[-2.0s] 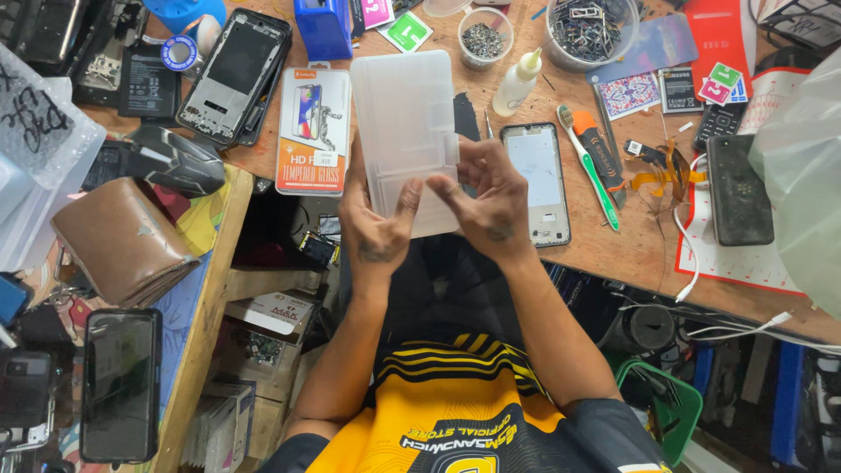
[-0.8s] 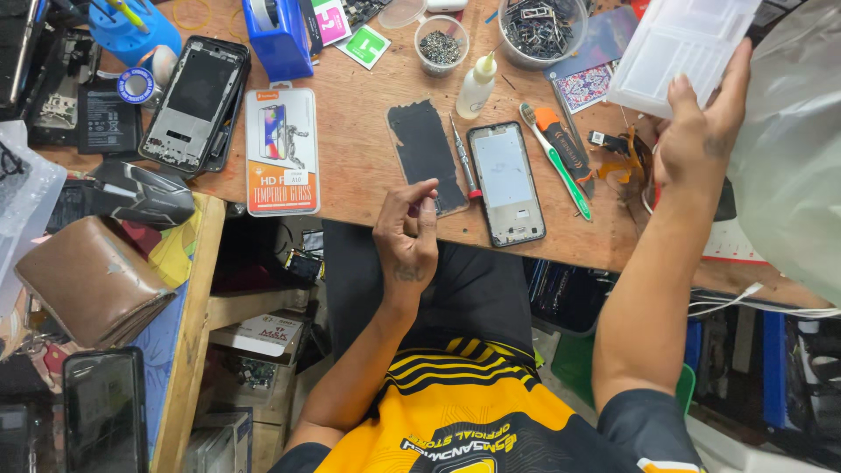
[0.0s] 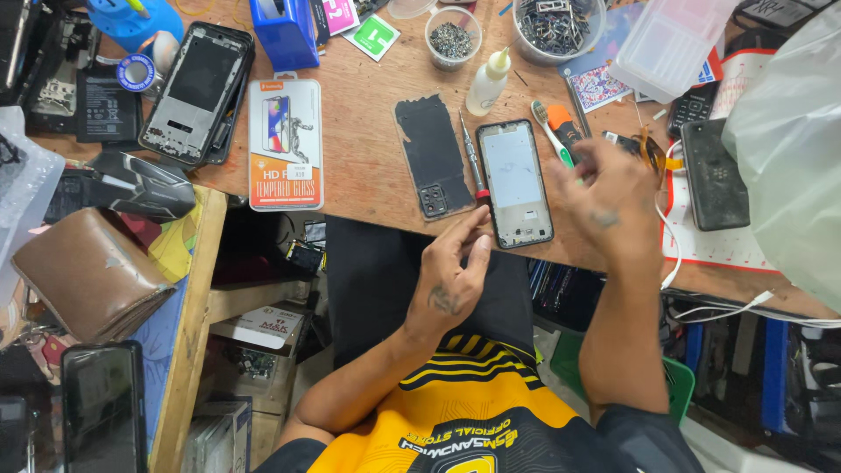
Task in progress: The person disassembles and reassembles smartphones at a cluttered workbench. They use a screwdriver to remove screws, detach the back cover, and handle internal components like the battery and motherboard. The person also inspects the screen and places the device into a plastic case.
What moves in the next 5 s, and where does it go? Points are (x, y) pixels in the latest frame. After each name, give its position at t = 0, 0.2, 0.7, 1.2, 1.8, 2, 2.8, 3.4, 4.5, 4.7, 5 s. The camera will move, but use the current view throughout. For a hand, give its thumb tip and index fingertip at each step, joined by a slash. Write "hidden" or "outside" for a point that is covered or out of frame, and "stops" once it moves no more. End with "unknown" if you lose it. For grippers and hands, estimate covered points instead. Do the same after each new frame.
smartphone body with white inner panel: (514, 184) (512, 181) (514, 176) (416, 178) (369, 176) (355, 177) (342, 180) (371, 183) (460, 210) stops
dark phone back cover: (434, 156) (434, 156) (434, 156) (434, 156) (434, 156) (434, 156) (474, 138) (527, 154) (460, 211) stops
left hand: (487, 238)/(486, 205) (491, 241)/(485, 205) (498, 242)/(488, 201) (428, 185)/(420, 156) (343, 182)/(392, 158) (331, 180)/(381, 160) (320, 186)/(356, 156) (340, 186)/(386, 164) (426, 200)/(478, 195) (425, 199)/(477, 196) (443, 209)/(478, 199)
right hand: (555, 168)/(583, 148) (515, 208)/(550, 171) (542, 201)/(567, 171) (446, 250)/(467, 186) (436, 201)/(470, 159) (418, 219)/(459, 158) (538, 164)/(522, 171) (594, 158)/(594, 153) (476, 154)/(479, 132) stops

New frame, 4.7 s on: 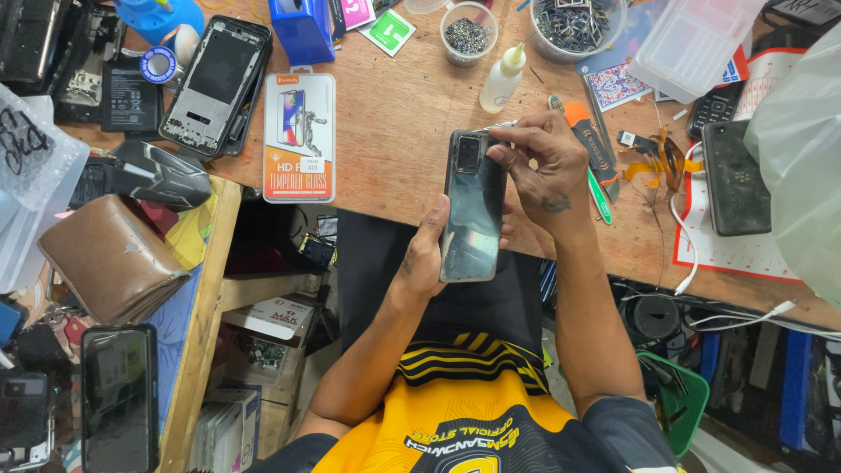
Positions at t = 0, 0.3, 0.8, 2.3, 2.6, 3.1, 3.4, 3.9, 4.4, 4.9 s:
smartphone body with white inner panel: (474, 206) (476, 207) (480, 205) (480, 194) (461, 177) (466, 171) (460, 164) (460, 158) (461, 161) (456, 167)
dark phone back cover: (474, 206) (476, 207) (480, 206) (479, 194) (460, 178) (466, 173) (460, 166) (458, 160) (460, 163) (455, 169)
left hand: (440, 196)/(493, 195) (458, 206)/(493, 198) (461, 208)/(479, 202) (452, 194)/(458, 199) (434, 181)/(440, 180) (445, 208)/(447, 194) (442, 200)/(444, 188) (451, 229)/(434, 173) (453, 237)/(432, 176) (438, 199)/(440, 178)
right hand: (489, 154)/(495, 131) (492, 152)/(495, 129) (505, 154)/(508, 131) (517, 160)/(512, 141) (494, 201)/(486, 179) (500, 194)/(490, 169) (489, 203)/(487, 157) (477, 218)/(488, 154) (483, 224)/(492, 155) (476, 230)/(486, 156)

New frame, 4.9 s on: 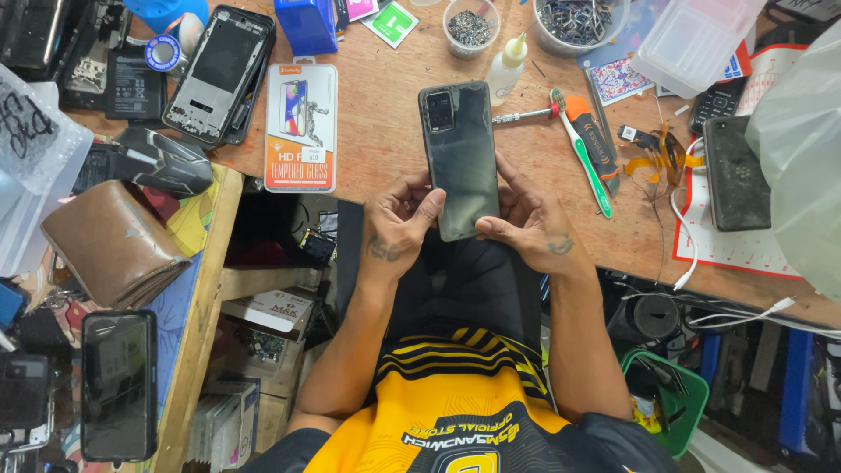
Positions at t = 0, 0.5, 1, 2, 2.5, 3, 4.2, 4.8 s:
smartphone body with white inner panel: (460, 160) (460, 148) (455, 150) (454, 141) (426, 139) (435, 135) (453, 134) (424, 128)
left hand: (441, 193)/(444, 171) (461, 193)/(453, 180) (475, 196)/(455, 168) (429, 159)/(427, 152) (404, 155)/(400, 147) (417, 149)/(419, 145) (425, 173)/(422, 147) (296, 196)/(288, 197)
right hand: (479, 224)/(490, 150) (450, 227)/(474, 165) (467, 227)/(469, 175) (480, 174)/(481, 135) (450, 170)/(455, 126) (452, 174)/(461, 128) (470, 185)/(470, 158) (444, 181)/(446, 151)

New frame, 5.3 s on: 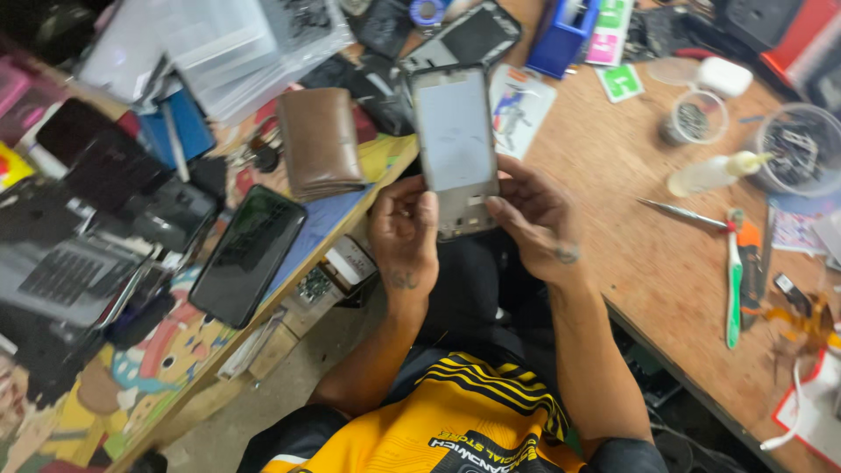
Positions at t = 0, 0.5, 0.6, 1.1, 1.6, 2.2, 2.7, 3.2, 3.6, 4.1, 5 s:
smartphone body with white inner panel: (456, 150) (257, 214) (255, 212) (242, 210) stops
translucent plastic case holding phone parts: (221, 33) (221, 33) (221, 33) (221, 33) (219, 27) (394, 81) (587, 183) (576, 198) (572, 192) (572, 193) (582, 194)
left hand: (429, 196)/(421, 181) (204, 276)/(183, 274) (205, 272)/(186, 272) (231, 135)/(177, 119) (261, 4)/(151, 13) (437, 144)/(344, 94) (609, 266)/(560, 202) (559, 195)/(539, 203) (558, 192)/(538, 197) (556, 191)/(537, 193) (550, 191)/(540, 193)
right hand: (491, 203)/(492, 161) (287, 247)/(284, 219) (281, 245)/(278, 219) (281, 266)/(257, 229) (356, 196)/(352, 184) (521, 165)/(532, 132) (609, 228)/(631, 187) (622, 228)/(632, 196) (537, 256)/(622, 198) (542, 249)/(611, 203) (664, 229)/(640, 212)

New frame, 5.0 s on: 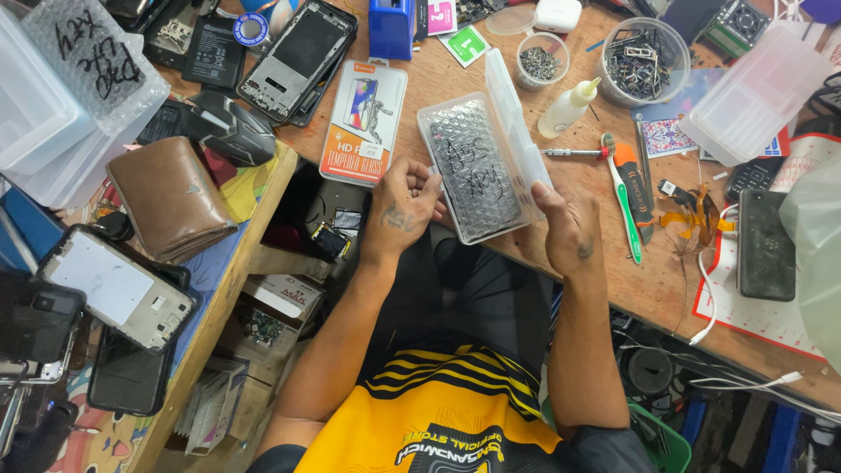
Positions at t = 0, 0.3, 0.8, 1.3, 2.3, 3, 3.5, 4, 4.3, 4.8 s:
bubble-wrapped phone screen: (470, 168) (470, 168) (470, 168) (470, 168) (436, 171) (461, 145) (628, 190) (604, 214) (598, 209) (595, 207)
green and white toothbrush: (622, 197) (622, 197) (622, 197) (622, 197) (622, 197) (622, 197) (622, 197) (622, 197) (622, 197) (633, 172)
left hand: (441, 173)/(433, 177) (419, 177)/(413, 162) (406, 173)/(406, 162) (413, 174)/(405, 159) stops
right hand: (545, 186)/(525, 172) (574, 170)/(546, 163) (570, 173)/(575, 146) (468, 176)/(466, 152) (436, 118)/(445, 105) (478, 102)/(495, 61) (672, 148)/(692, 113) (616, 167)/(620, 145) (607, 162)/(618, 135) (602, 163)/(624, 141)

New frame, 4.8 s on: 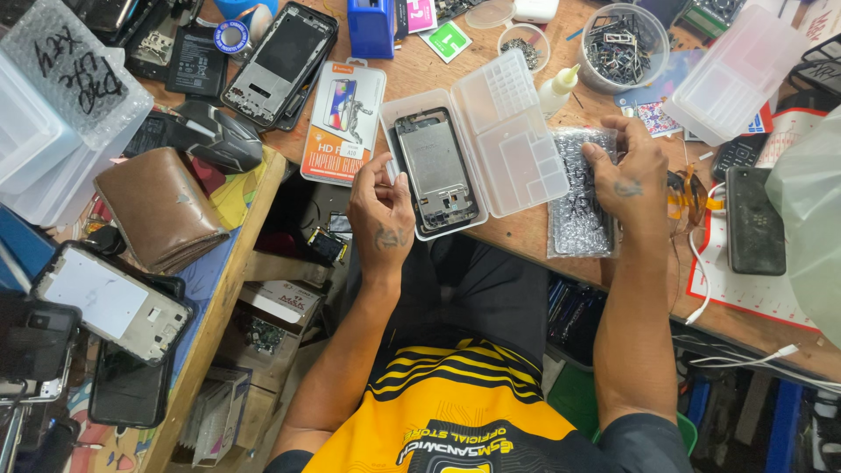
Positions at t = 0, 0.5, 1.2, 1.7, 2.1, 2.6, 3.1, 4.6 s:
translucent plastic case holding phone parts: (470, 150) (469, 148) (462, 135) (427, 95) (428, 77) stops
bubble-wrapped phone screen: (582, 193) (585, 171) (585, 171) (585, 171) (585, 171) (585, 171) (578, 195) (520, 195)
black phone frame with silver plate: (435, 169) (435, 169) (437, 165) (429, 120) (428, 103) stops
green and white toothbrush: (606, 147) (630, 121) (623, 149) stops
small squeeze bottle with yellow nozzle: (556, 92) (556, 92) (556, 92) (556, 92) (556, 92) (556, 92) (556, 92) (588, 33)
left hand: (405, 175)/(391, 156) (404, 175)/(390, 156) (416, 182)/(400, 167) (442, 156)/(422, 148) (431, 140)/(418, 133) (432, 137)/(410, 121) (468, 175)/(456, 155) (495, 166)/(547, 188)
right hand: (588, 149)/(607, 126) (587, 151)/(601, 124) (528, 147)/(551, 114) (488, 56)/(487, 28) (494, 35)/outside (538, 71)/(539, 39) (561, 193)/(611, 157) (583, 43)/(603, 31)

